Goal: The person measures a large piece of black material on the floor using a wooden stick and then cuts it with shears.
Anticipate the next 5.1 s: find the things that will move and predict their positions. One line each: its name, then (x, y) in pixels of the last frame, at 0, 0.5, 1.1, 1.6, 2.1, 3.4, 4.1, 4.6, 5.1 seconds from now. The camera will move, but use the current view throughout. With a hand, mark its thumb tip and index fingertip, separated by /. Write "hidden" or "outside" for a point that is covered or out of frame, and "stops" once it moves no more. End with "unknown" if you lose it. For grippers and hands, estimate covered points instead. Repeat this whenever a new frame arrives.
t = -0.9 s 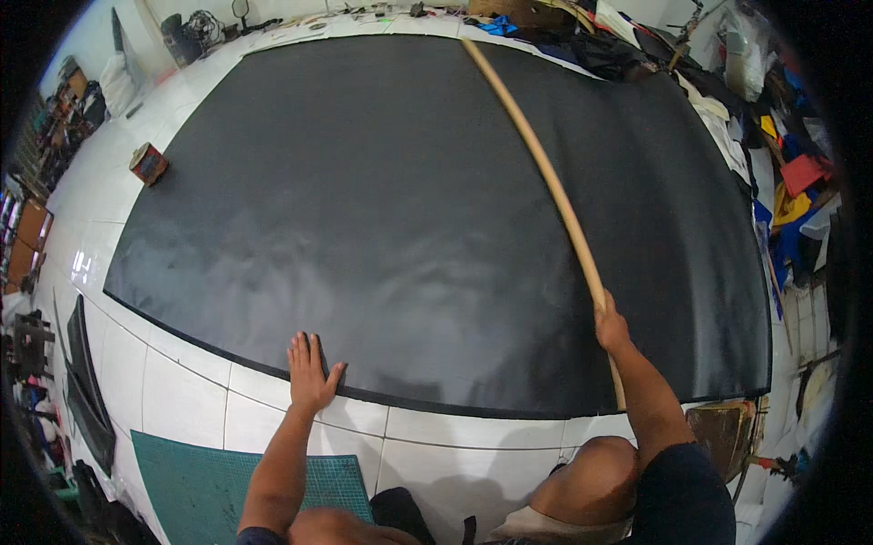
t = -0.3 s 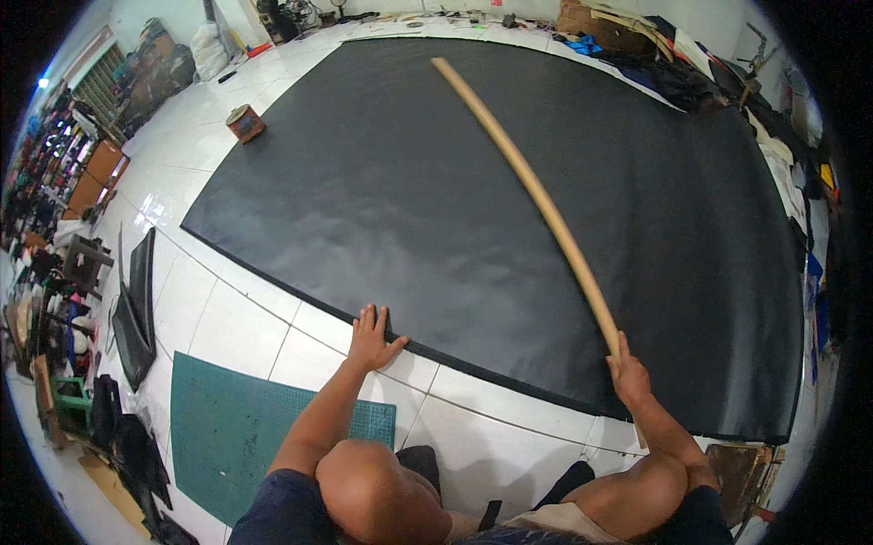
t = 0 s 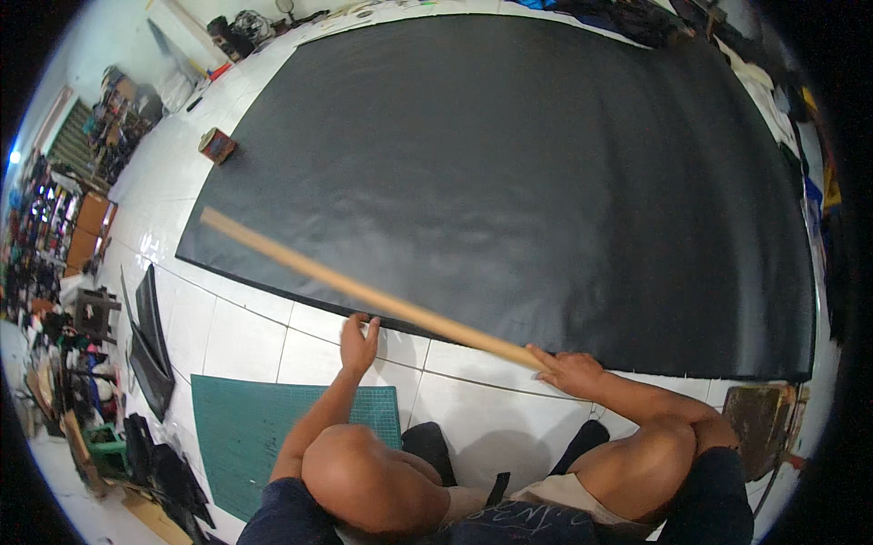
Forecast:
long wooden stick: (375, 297) (370, 372) (353, 367) stops
black-handled shears: hidden hidden hidden hidden hidden hidden (657, 456) (645, 473) (612, 420)
large black sheet of material: (498, 184) (498, 184) (498, 184) (498, 184) (498, 184) (498, 184) (498, 184) (498, 184) (591, 209)
left hand: (381, 323)/(365, 315) (327, 341)/(307, 347) (398, 326)/(382, 300) (368, 307)/(363, 313) (376, 302)/(376, 308) (380, 309)/(380, 314) (436, 308)/(433, 294) (581, 380)/(592, 360) (579, 371)/(580, 367)
right hand: (539, 381)/(533, 347) (562, 329)/(563, 314) (601, 338)/(606, 309) (591, 366)/(591, 339) (602, 363)/(603, 337) (596, 352)/(595, 329) (646, 443)/(655, 444) (613, 481)/(617, 489) (600, 458)/(599, 462)

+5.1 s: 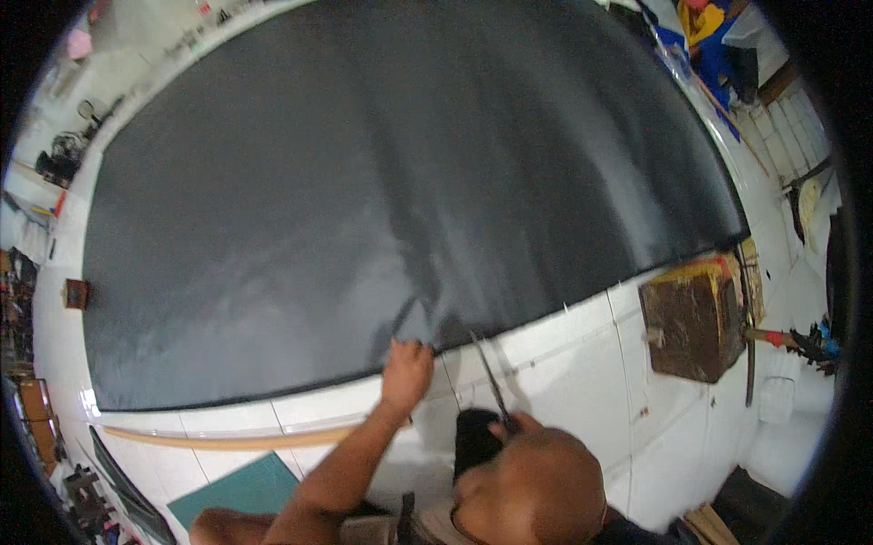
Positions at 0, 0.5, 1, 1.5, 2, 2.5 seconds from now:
black-handled shears: (495, 390) (478, 403) (456, 399) (457, 389) (444, 359) (432, 329)
large black sheet of material: (375, 177) (381, 216) (383, 215) (383, 211) (387, 204) (389, 200)
right hand: (503, 432)/(510, 432) (487, 450)/(484, 452) (471, 455)/(470, 448) (448, 415)/(461, 427) (436, 387)/(451, 399) (423, 356)/(436, 373)

